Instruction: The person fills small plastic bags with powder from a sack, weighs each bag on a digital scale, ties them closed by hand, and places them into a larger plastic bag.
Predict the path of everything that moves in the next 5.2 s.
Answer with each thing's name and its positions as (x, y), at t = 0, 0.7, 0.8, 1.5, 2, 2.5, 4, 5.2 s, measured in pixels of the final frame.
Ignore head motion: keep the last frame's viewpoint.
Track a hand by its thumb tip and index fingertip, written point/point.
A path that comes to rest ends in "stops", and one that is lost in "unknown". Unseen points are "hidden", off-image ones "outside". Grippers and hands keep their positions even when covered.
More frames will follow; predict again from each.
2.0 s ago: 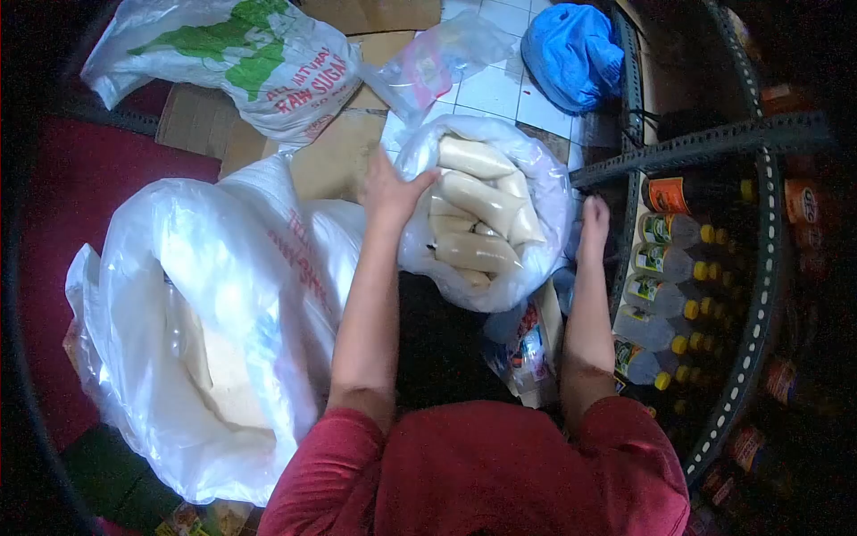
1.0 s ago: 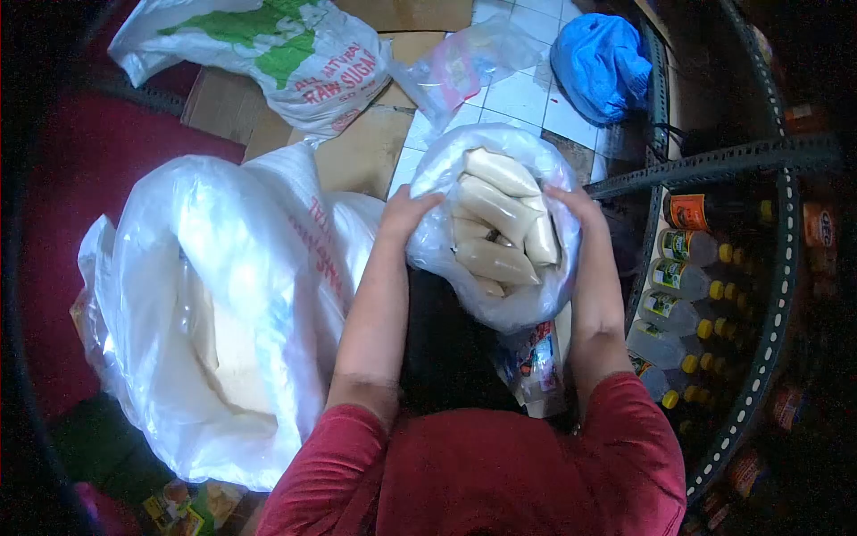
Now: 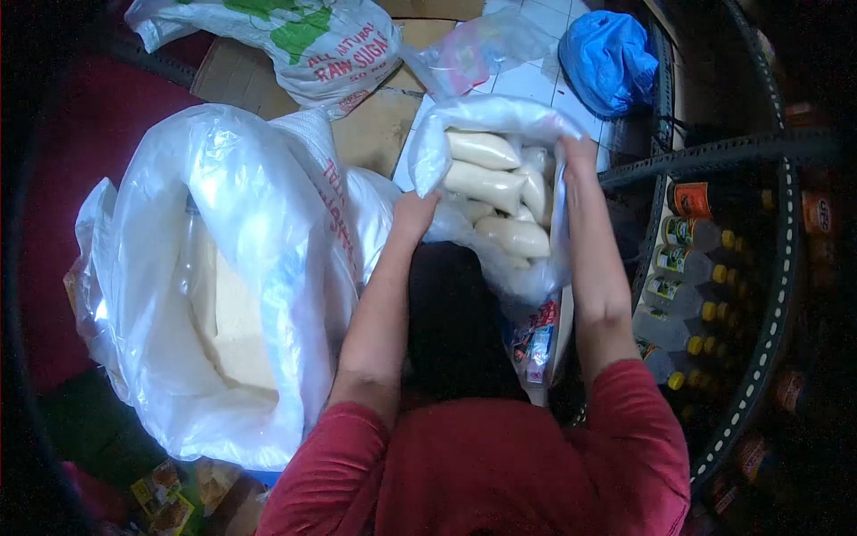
large white plastic bag of filled packets: (493, 194) (514, 200) (518, 200) (479, 291) stops
small clear plastic bag: hidden hidden hidden hidden hidden hidden (75, 391) (126, 526)
left hand: (440, 193)/(429, 200) (437, 228)/(436, 205) (435, 225)/(431, 199) outside outside unknown
right hand: (559, 134)/(560, 121) (584, 241)/(586, 228) (590, 250)/(591, 239) (620, 270)/(648, 233) (353, 392)/(340, 331) (198, 450)/(161, 406) unknown

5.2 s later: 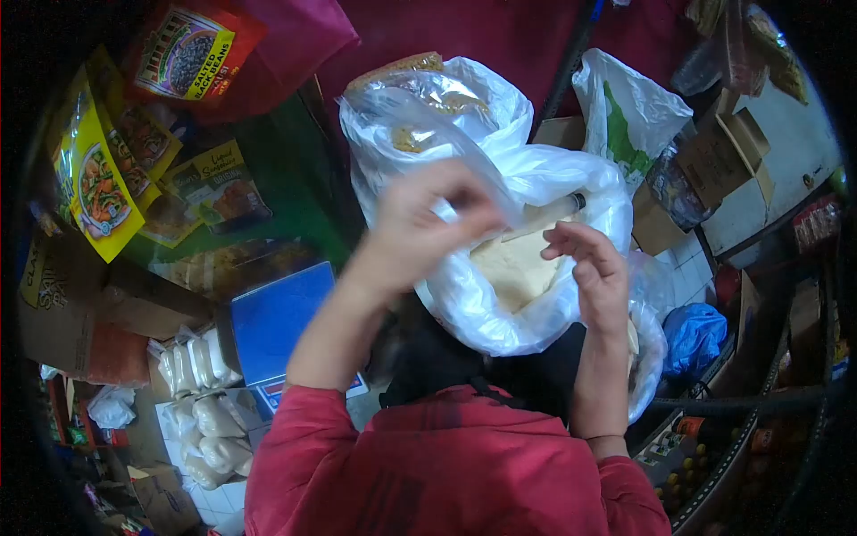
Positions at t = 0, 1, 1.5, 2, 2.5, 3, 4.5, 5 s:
small clear plastic bag: (449, 145) (358, 290) (399, 285) (448, 289) (503, 301) (525, 277) hidden hidden
clear cut-bottle scoop with black cap: (542, 218) (532, 222) (568, 255) (513, 254) (571, 226) (586, 219) hidden hidden
left hand: (497, 217)/(484, 207) (329, 307)/(347, 283) (366, 288)/(385, 263) (409, 272)/(435, 244) (504, 264)/(507, 252) (550, 228)/(558, 197) unknown
right hand: (565, 264)/(560, 235) (553, 213)/(547, 193) (592, 268)/(591, 245) (520, 266)/(529, 252) (596, 257)/(603, 225) (614, 249)/(622, 215) unknown

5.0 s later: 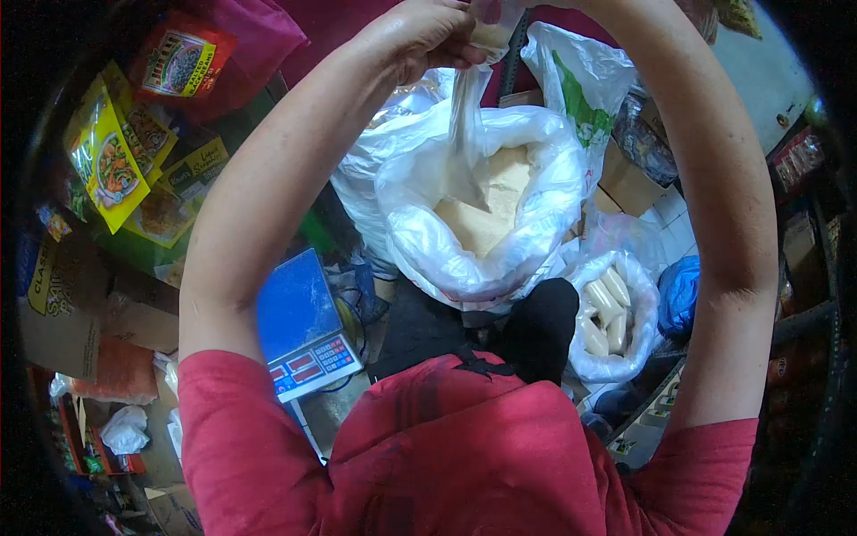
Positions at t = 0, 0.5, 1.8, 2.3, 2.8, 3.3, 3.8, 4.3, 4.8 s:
small clear plastic bag: hidden (466, 142) (392, 216) (414, 232) (415, 229) (387, 219) (368, 204) (379, 213) (390, 240)
clear cut-bottle scoop with black cap: hidden (526, 15) (463, 218) (489, 157) (479, 151) (402, 123) (512, 165) (463, 208) (483, 147)

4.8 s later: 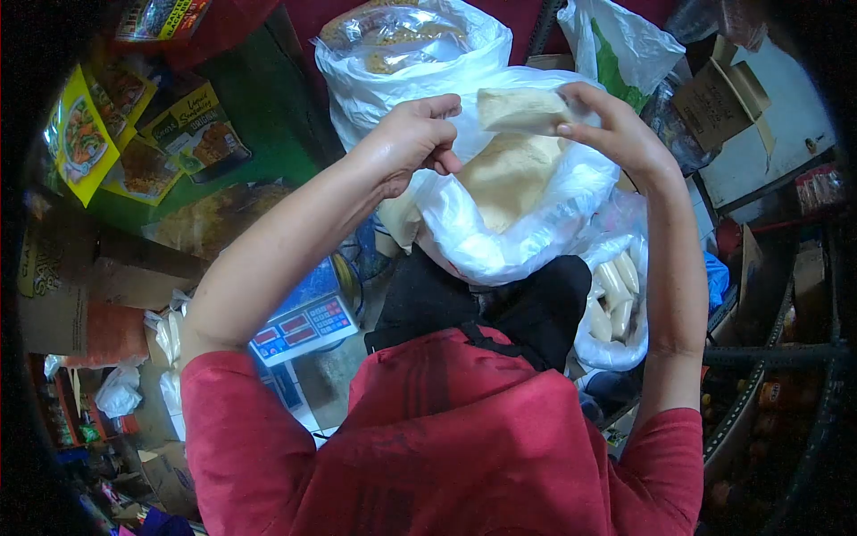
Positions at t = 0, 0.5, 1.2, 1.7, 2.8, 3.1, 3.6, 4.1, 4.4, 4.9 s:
small clear plastic bag: (404, 208) (398, 215) (355, 191) (355, 176) (392, 205) (364, 197) (271, 226) (200, 269) (240, 273) (256, 272)
clear cut-bottle scoop with black cap: (525, 110) (471, 115) (353, 83) (502, 172) (435, 105) (355, 111) (331, 125) (540, 142) (561, 150) (563, 177)
left hand: (449, 138)/(455, 106) (434, 145)/(437, 107) (337, 141)/(349, 97) (326, 147)/(343, 100) (390, 141)/(398, 105) (342, 153)/(349, 111) (232, 204)/(237, 157) (179, 247)/(182, 219) (258, 259)/(256, 228) (311, 258)/(311, 237)
right hand: (559, 132)/(558, 97) (501, 120)/(486, 76) (371, 51)/(364, 30) (527, 182)/(519, 159) (478, 92)/(453, 57) (377, 80)/(367, 63) (374, 138)/(370, 104) (557, 159)/(558, 131) (579, 167)/(580, 139) (583, 188)/(581, 157)

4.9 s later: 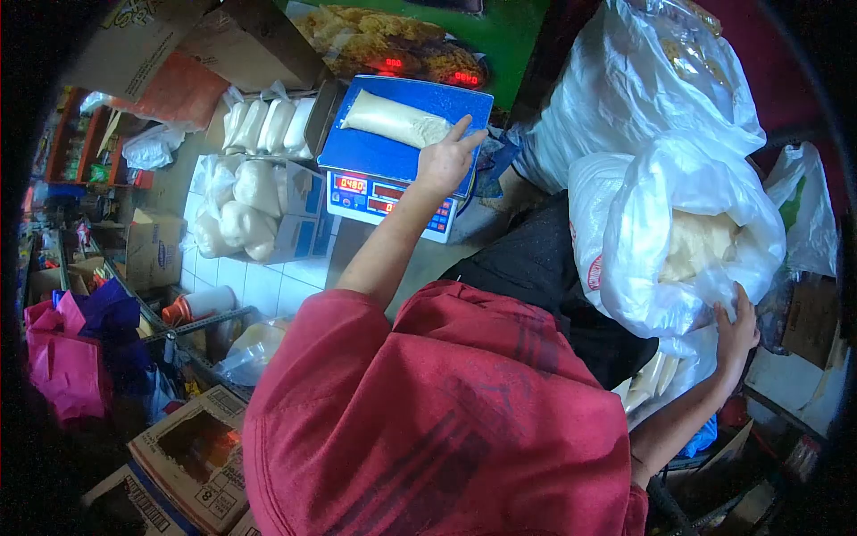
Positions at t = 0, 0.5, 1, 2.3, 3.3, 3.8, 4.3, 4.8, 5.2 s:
small clear plastic bag: (399, 122) (404, 121) (411, 122) (414, 104) (394, 61) (408, 112) stops
clear cut-bottle scoop with black cap: (716, 284) (705, 283) (674, 243) (452, 36) (751, 250) (701, 268) (698, 267) (695, 265) (692, 273)
left hand: (468, 152)/(484, 133) (465, 156)/(480, 140) (452, 143)/(466, 121) (395, 61)/(412, 27) (387, 60)/(397, 25) (463, 144)/(477, 115) (478, 151)/(490, 117) (488, 154)/(480, 109) (496, 145)/(489, 115)
right hand: (721, 308)/(739, 286) (708, 295)/(721, 271) (686, 268)/(700, 247) (487, 36)/(489, 3) (762, 291)/(786, 261) (708, 302)/(726, 277) unknown

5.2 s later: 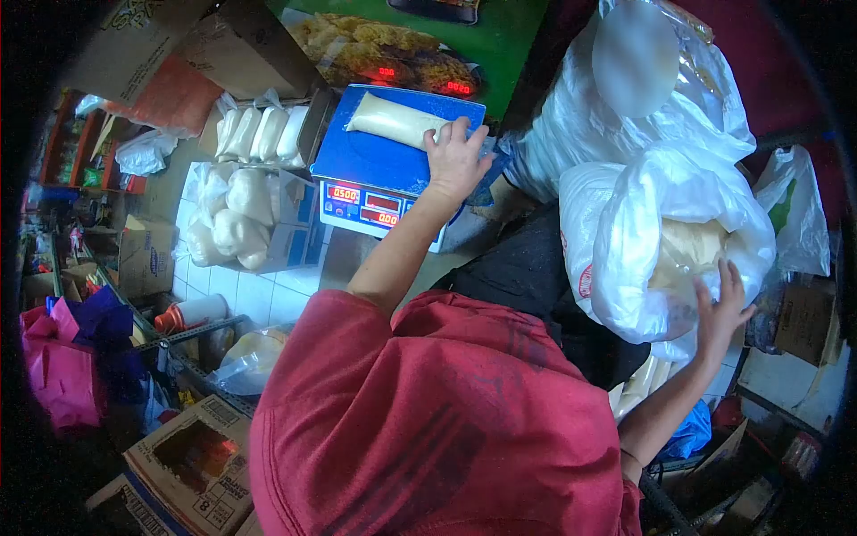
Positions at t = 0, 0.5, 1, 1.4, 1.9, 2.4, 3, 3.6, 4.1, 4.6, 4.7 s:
small clear plastic bag: (404, 123) (466, 75) (738, 515) (705, 499) (692, 471) (678, 469) (678, 457) (668, 429) (659, 413) (657, 414) (659, 421)
left hand: (488, 156)/(482, 126) (467, 12)/(476, 1) (788, 456)/(796, 439) (730, 462)/(734, 452) (705, 434)/(708, 425) (704, 433)/(705, 424) (683, 444)/(699, 430) (677, 425)/(671, 419) (668, 421)/(664, 409) (664, 418)/(659, 404) (663, 418)/(658, 404)
right hand: (702, 284)/(720, 264) (755, 327)/(788, 302) (735, 486)/(753, 476) (709, 496)/(712, 493) (688, 467)/(691, 468) (679, 467)/(682, 467) (680, 437)/(688, 429) (683, 429)/(690, 422) (621, 378)/(647, 386) (629, 385)/(654, 388) (645, 415)/(668, 408)

